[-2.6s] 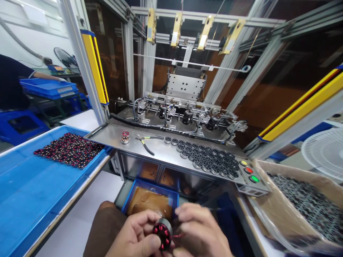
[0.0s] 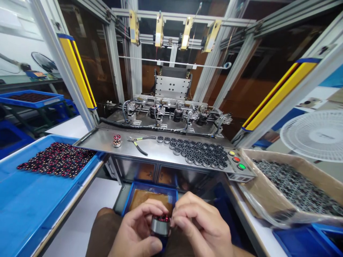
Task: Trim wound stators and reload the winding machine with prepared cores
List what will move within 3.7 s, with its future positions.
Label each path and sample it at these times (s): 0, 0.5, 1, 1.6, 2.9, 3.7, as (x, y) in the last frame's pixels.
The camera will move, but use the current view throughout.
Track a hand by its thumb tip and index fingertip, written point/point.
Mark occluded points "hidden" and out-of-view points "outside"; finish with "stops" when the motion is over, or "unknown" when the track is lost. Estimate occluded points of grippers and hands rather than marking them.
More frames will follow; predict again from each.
stator with red windings: (160, 226) (153, 212) (163, 220) (161, 220) hidden (106, 204)
left hand: (159, 246)/(161, 213) (153, 230)/(152, 207) (158, 250)/(150, 193) (161, 236)/(161, 208) unknown
right hand: (179, 216)/(172, 227) (160, 231)/(160, 241) (167, 235)/(156, 219) (173, 232)/(172, 234) (149, 173)/(149, 165) (139, 146)/(139, 142)

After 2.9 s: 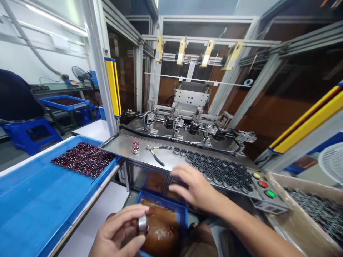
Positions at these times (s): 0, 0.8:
right hand: (170, 186)/(169, 178) (155, 156)/(156, 151)

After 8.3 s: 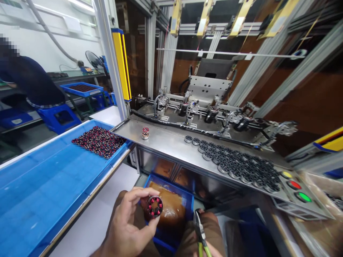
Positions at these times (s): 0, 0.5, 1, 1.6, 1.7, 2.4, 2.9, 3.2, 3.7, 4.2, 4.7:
stator with red windings: (154, 207) (99, 203) (90, 158) (100, 156) (100, 156) (102, 160) (104, 163) stops
stator with copper windings: (145, 136) (145, 136) (145, 136) (145, 136) (145, 136) (147, 136) (137, 137) (146, 175) (171, 218) (173, 217) (176, 227)
left hand: (153, 213)/(147, 194) (102, 209)/(97, 191) (101, 158)/(100, 157) (105, 165)/(105, 155) (105, 165)/(105, 156) (150, 139)/(147, 131) (146, 137)/(136, 128) (149, 178)/(131, 159) (174, 229)/(156, 191) (176, 225)/(165, 189) (184, 247)/(173, 199)

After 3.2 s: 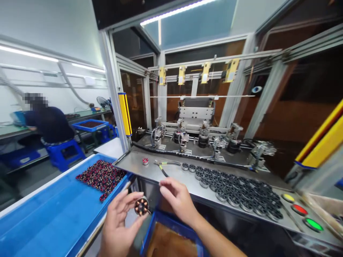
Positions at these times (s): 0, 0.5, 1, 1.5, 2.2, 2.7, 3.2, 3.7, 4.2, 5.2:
stator with copper windings: (141, 207) (165, 253) (166, 253) outside outside outside outside outside outside outside
left hand: (143, 210)/(128, 191) outside/(147, 221) outside/(155, 219) outside/(163, 229) outside/(169, 240) outside/(176, 246) outside/(174, 248) outside/(167, 242) outside/(168, 247) outside/(172, 253)
right hand: (160, 186)/(159, 186) outside outside outside outside outside outside outside outside outside

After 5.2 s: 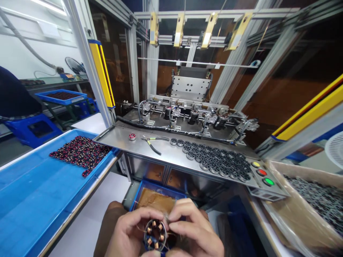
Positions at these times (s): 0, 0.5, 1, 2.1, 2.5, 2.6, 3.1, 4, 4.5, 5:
stator with copper windings: (155, 235) (160, 232) (163, 230) (161, 237) (162, 225) (162, 231) (168, 233) (163, 233) (152, 231) (147, 225)
left hand: (161, 254)/(162, 220) (165, 254)/(167, 221) (170, 250)/(160, 213) (148, 255)/(151, 217) (155, 248)/(159, 224) (151, 252)/(151, 226) (163, 244)/(167, 229) (157, 228)/(169, 231) (142, 227)/(157, 219) (137, 240)/(139, 206)
right hand: outside/(169, 230) (166, 253)/(166, 247) unknown

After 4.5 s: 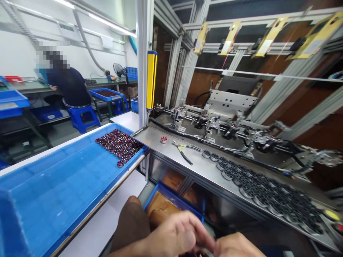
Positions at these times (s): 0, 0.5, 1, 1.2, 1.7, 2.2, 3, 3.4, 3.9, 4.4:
stator with copper windings: (201, 254) (197, 245) (203, 243) (206, 248) (198, 229) (200, 238) (210, 244) (211, 249) (214, 254) (200, 255)
left hand: (193, 245)/(201, 241) outside/(185, 219) outside/(199, 229) outside/(198, 225) (196, 246)/(195, 218) (195, 254)/(199, 228) outside/(212, 231) outside/(211, 235) (195, 252)/(232, 244) outside/(215, 253)

